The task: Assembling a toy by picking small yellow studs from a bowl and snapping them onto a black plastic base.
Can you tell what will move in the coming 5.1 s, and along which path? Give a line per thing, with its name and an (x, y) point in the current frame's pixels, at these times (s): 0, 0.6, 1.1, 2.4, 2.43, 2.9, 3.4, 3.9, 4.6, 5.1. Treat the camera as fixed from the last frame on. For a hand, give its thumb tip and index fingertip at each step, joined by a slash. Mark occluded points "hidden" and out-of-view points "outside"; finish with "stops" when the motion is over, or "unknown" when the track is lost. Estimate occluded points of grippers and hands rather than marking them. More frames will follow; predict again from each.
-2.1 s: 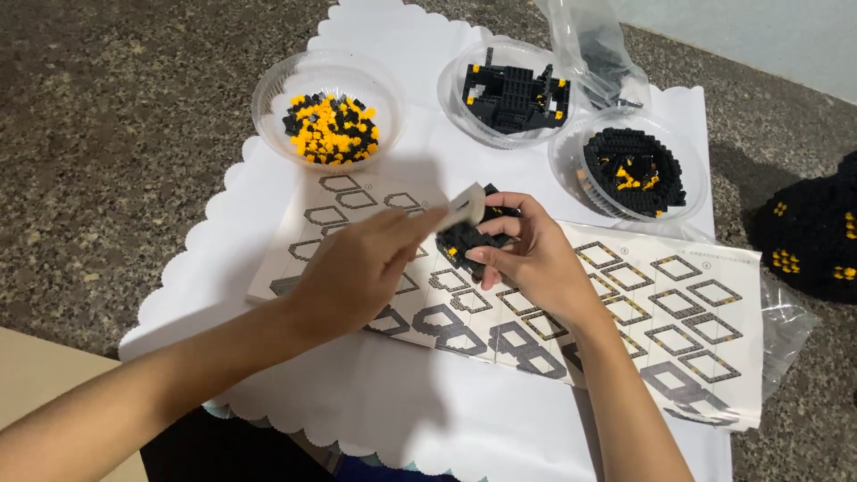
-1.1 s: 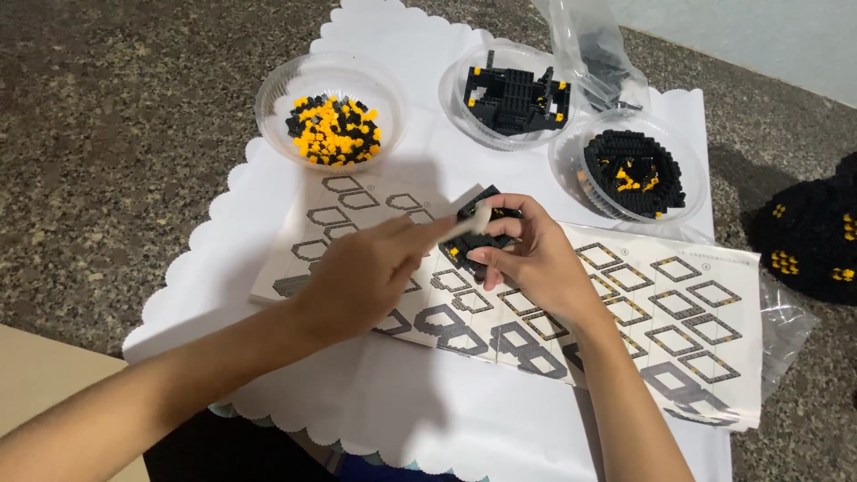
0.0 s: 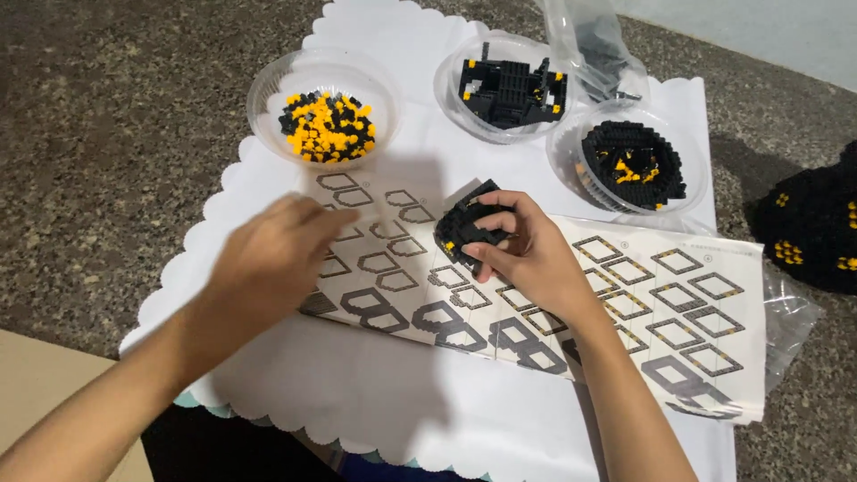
black box-shaped brick assembly with yellow studs: (470, 229) (466, 226) (474, 202) (481, 211) (480, 209) (478, 223) (478, 226) (479, 230) (491, 229) (482, 225)
left hand: (327, 227)/(352, 212) (367, 210)/(386, 199) (456, 203)/(467, 174) (468, 243)/(470, 170) (468, 242)/(470, 172) (399, 209)/(407, 174) (256, 200)/(275, 203) (316, 111)/(348, 100) (475, 272)/(475, 228) (470, 270)/(467, 225)
right hand: (473, 249)/(481, 203) (471, 252)/(480, 200) (475, 250)/(494, 215) (479, 251)/(488, 229) (478, 254)/(488, 226) (476, 259)/(495, 215) (482, 256)/(494, 209) (483, 256)/(484, 227) (639, 166)/(631, 155) (618, 168)/(618, 158)

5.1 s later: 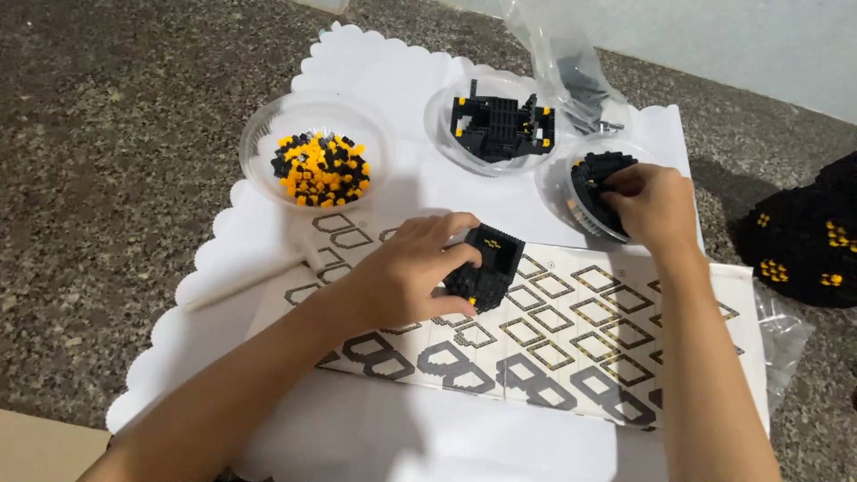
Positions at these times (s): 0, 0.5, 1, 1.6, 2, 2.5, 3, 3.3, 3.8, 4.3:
black brick ring: (607, 189) (617, 192) (628, 188) (716, 153) (712, 180) (712, 189) stops
left hand: (475, 312)/(470, 267) (473, 312)/(473, 266) (473, 310)/(474, 265) (475, 307)/(475, 265) (479, 306)/(476, 263) (500, 295)/(513, 238) (503, 289)/(507, 258) (487, 260)/(490, 247) (474, 254)/(488, 234) (476, 264)/(482, 254)
right hand: (607, 197)/(606, 187) (631, 198)/(609, 197) (633, 195)/(626, 197) (716, 170)/(723, 166) (689, 213)/(708, 189) (551, 239)/(558, 188) (505, 267)/(504, 224) (514, 266)/(505, 225) (476, 305)/(493, 244) (466, 293)/(500, 249)

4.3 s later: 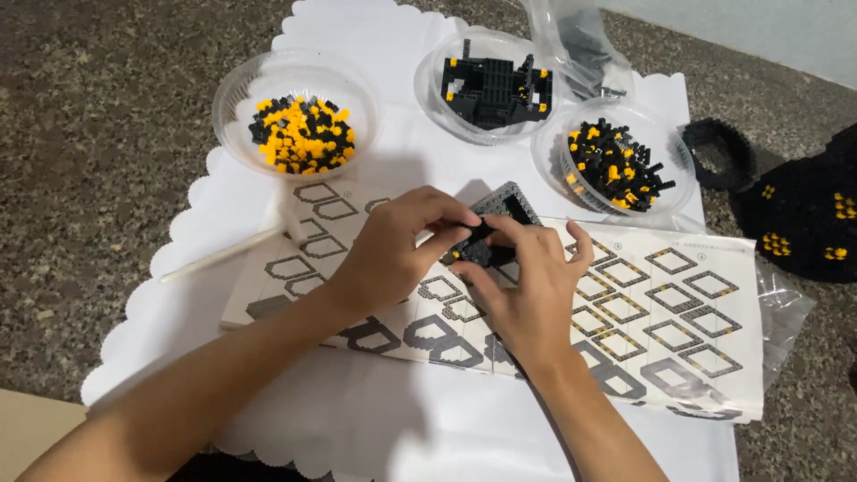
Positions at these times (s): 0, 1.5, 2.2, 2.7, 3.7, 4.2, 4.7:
left hand: (463, 230)/(471, 219) (474, 244)/(477, 237) (470, 244)/(473, 237) (466, 244)/(471, 242) (457, 246)/(457, 248) (460, 246)/(461, 241) (460, 247)/(455, 249)
right hand: (454, 262)/(489, 214) (466, 265)/(515, 204) (459, 267)/(508, 206) (458, 268)/(507, 203) (459, 271)/(503, 207) stops

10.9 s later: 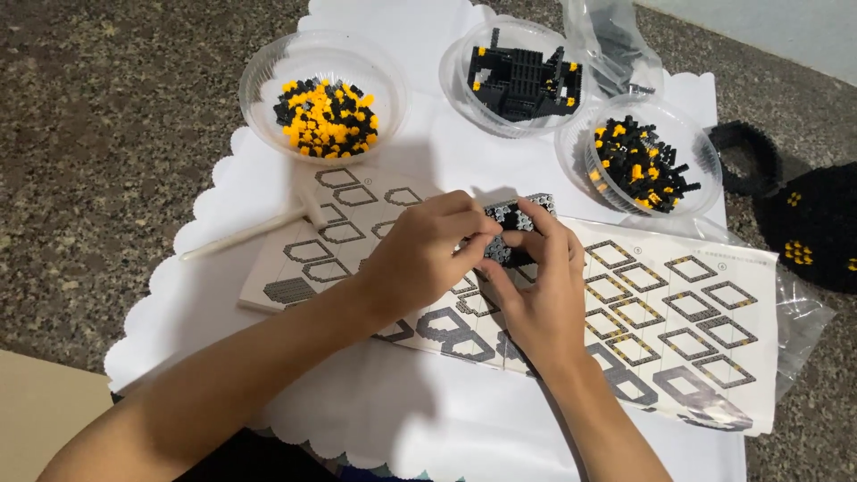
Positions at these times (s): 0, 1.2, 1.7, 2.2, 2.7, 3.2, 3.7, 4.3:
left hand: (489, 229)/(487, 236) (505, 233)/(507, 227) (493, 231)/(505, 223) stops

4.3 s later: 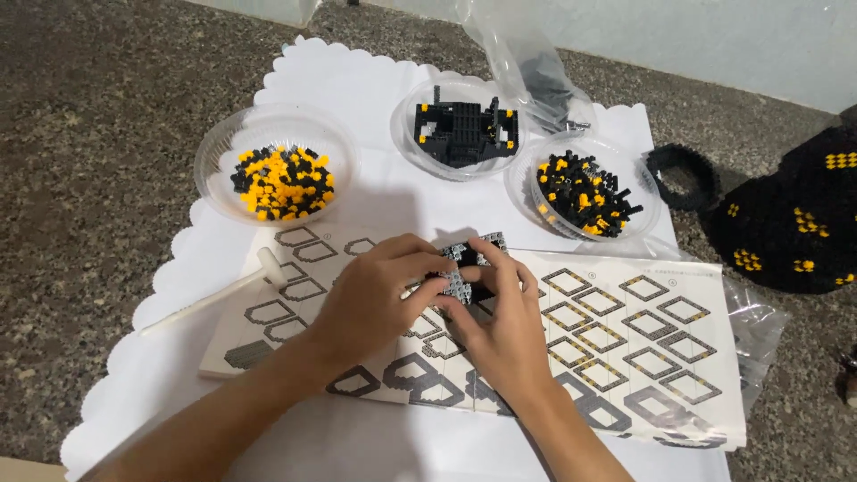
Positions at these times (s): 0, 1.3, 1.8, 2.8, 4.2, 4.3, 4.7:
small white plastic mallet: (230, 289) hidden (443, 259) (447, 257) (449, 250) (442, 267) (442, 265)
left hand: (446, 280)/(449, 266) (294, 307)/(322, 272) (413, 276)/(440, 250) (418, 272)/(443, 253) (425, 266)/(446, 243) (420, 271)/(438, 262) (418, 271)/(436, 260)

